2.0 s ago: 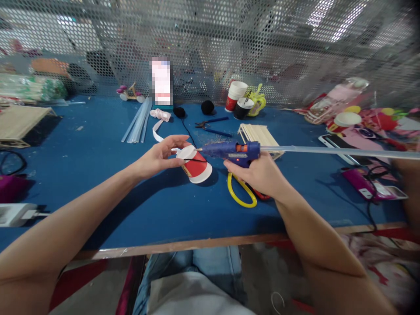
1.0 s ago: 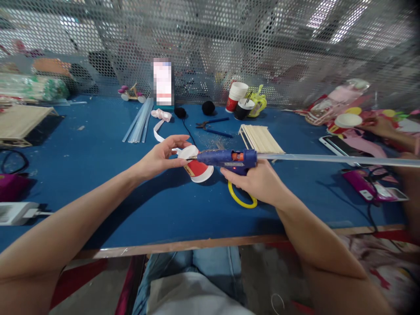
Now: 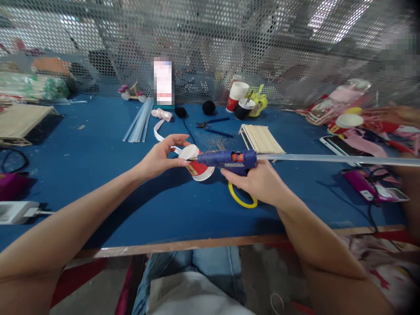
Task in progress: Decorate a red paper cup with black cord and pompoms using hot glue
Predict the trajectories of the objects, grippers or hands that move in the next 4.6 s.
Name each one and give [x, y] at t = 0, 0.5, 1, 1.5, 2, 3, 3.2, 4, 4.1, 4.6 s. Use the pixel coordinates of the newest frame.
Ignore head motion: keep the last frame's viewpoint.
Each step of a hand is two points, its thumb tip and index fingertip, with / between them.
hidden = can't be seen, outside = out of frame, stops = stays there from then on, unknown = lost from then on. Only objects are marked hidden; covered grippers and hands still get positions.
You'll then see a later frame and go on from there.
red and white paper cup: [198, 166] [198, 165] [198, 165] [197, 166] [198, 166] [197, 168] [196, 170] [197, 173] stops
blue hot glue gun: [230, 160] [235, 157] [239, 153] [237, 148] [248, 144] [267, 138] stops
black cord: [192, 159] [194, 159] [197, 160] [197, 162] [199, 163] [197, 163] [196, 163] [198, 164] stops
left hand: [189, 164]/[189, 137] [188, 164]/[189, 137] [188, 165]/[190, 138] [187, 166]/[190, 139] [188, 166]/[191, 139] [190, 169]/[193, 142] [196, 173]/[195, 144] [199, 176]/[199, 148] [199, 177]/[199, 148] [199, 179]/[202, 149]
right hand: [224, 169]/[222, 169] [228, 167]/[227, 172] [230, 162]/[229, 164] [228, 159]/[232, 165] unknown

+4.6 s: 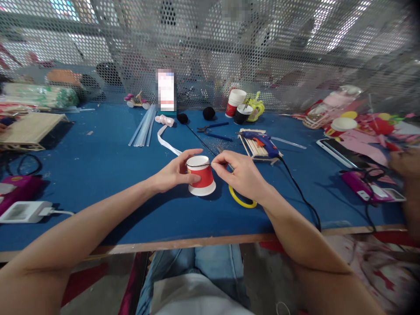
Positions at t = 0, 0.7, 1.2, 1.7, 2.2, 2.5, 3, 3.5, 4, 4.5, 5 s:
right hand: [215, 164]/[215, 169] [216, 168]/[217, 173] [216, 166]/[216, 170] [215, 166]/[215, 167] [214, 168]/[208, 168] [212, 165]/[207, 165] [210, 165]/[206, 165] [210, 168]/[206, 170] [209, 167]/[205, 169] [208, 169]/[205, 172] [208, 171]/[204, 172]

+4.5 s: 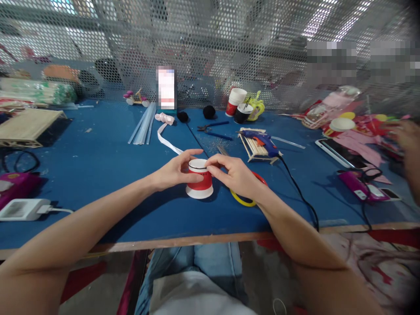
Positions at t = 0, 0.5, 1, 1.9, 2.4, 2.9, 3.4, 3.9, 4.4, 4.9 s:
red and white paper cup: [199, 179] [199, 179] [199, 180] [199, 179] [201, 179] [196, 175] [196, 175] [196, 175] [195, 174] [196, 171]
left hand: [204, 178]/[204, 153] [203, 180]/[205, 152] [203, 179]/[205, 152] [204, 179]/[204, 152] [207, 181]/[208, 171] [211, 178]/[198, 165] [210, 178]/[198, 165] [207, 177]/[200, 166] [209, 177]/[199, 164] [206, 174]/[198, 160]
right hand: [209, 168]/[206, 170] [209, 169]/[205, 170] [208, 169]/[206, 171] [208, 169]/[207, 172] [209, 169]/[210, 170] [211, 167]/[209, 166] [211, 167]/[209, 166] [210, 165]/[207, 165] [210, 166]/[207, 165] [206, 169]/[205, 157]

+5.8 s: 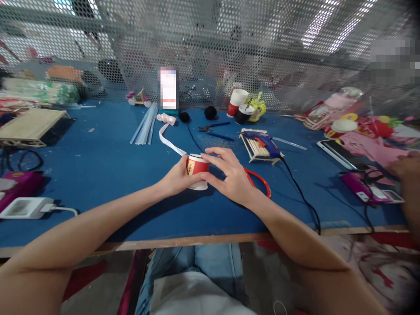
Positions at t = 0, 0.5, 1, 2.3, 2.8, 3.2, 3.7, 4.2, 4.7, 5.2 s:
red and white paper cup: [198, 171] [198, 171] [198, 170] [207, 164] [202, 167] [204, 171] [203, 171] [202, 171] [198, 165] [202, 172]
left hand: [208, 175]/[199, 163] [209, 173]/[199, 163] [209, 175]/[199, 163] [204, 179]/[200, 150] [203, 175]/[198, 151] [203, 177]/[201, 151] [203, 178]/[202, 153] [205, 171]/[200, 153] [200, 166]/[194, 146] [203, 176]/[200, 149]
right hand: [203, 175]/[200, 158] [214, 164]/[214, 164] [219, 159]/[219, 174] [209, 178]/[213, 159] [201, 184]/[211, 165] [205, 173]/[209, 154] [209, 171]/[213, 175] [208, 171]/[213, 172] [207, 175]/[212, 175] [265, 143]/[266, 142]

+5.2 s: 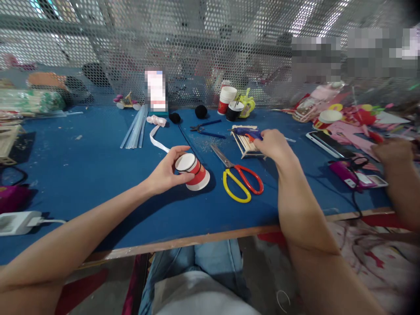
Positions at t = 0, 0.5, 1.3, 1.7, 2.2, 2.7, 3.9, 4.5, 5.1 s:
blue hot glue gun: [257, 136] [253, 128] [228, 132] [223, 151] [214, 159] [217, 158] [219, 157] stops
black cord: [191, 165] [189, 163] [186, 160] [184, 157] stops
left hand: [194, 176]/[190, 150] [193, 172]/[189, 151] [191, 168]/[187, 151] [189, 164]/[183, 148] [188, 161]/[181, 147] [188, 161]/[181, 147] [189, 163]/[182, 147] [189, 165]/[183, 147] [188, 167]/[184, 147]
right hand: [255, 139]/[256, 138] [255, 136]/[256, 135] [226, 152]/[222, 151] [214, 163]/[216, 165] [211, 168]/[214, 170] [212, 168]/[212, 167] [213, 167]/[213, 167] [213, 168]/[216, 172] [214, 167]/[220, 174]

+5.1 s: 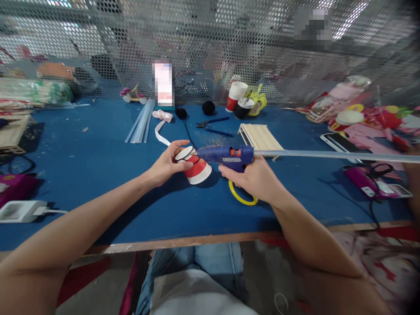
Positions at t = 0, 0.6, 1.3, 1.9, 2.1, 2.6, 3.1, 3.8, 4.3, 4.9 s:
blue hot glue gun: [228, 156] [227, 157] [231, 153] [225, 161] [228, 158] [224, 162] [230, 155] [262, 118] [261, 132] [263, 134]
right hand: [220, 167]/[227, 174] [220, 169]/[225, 174] [224, 164]/[229, 171] [219, 172]/[222, 174] [221, 170]/[225, 173] [219, 172]/[221, 173] [223, 166]/[232, 174] [256, 127]/[262, 133] [262, 131]/[269, 132] [201, 147]/[204, 150]

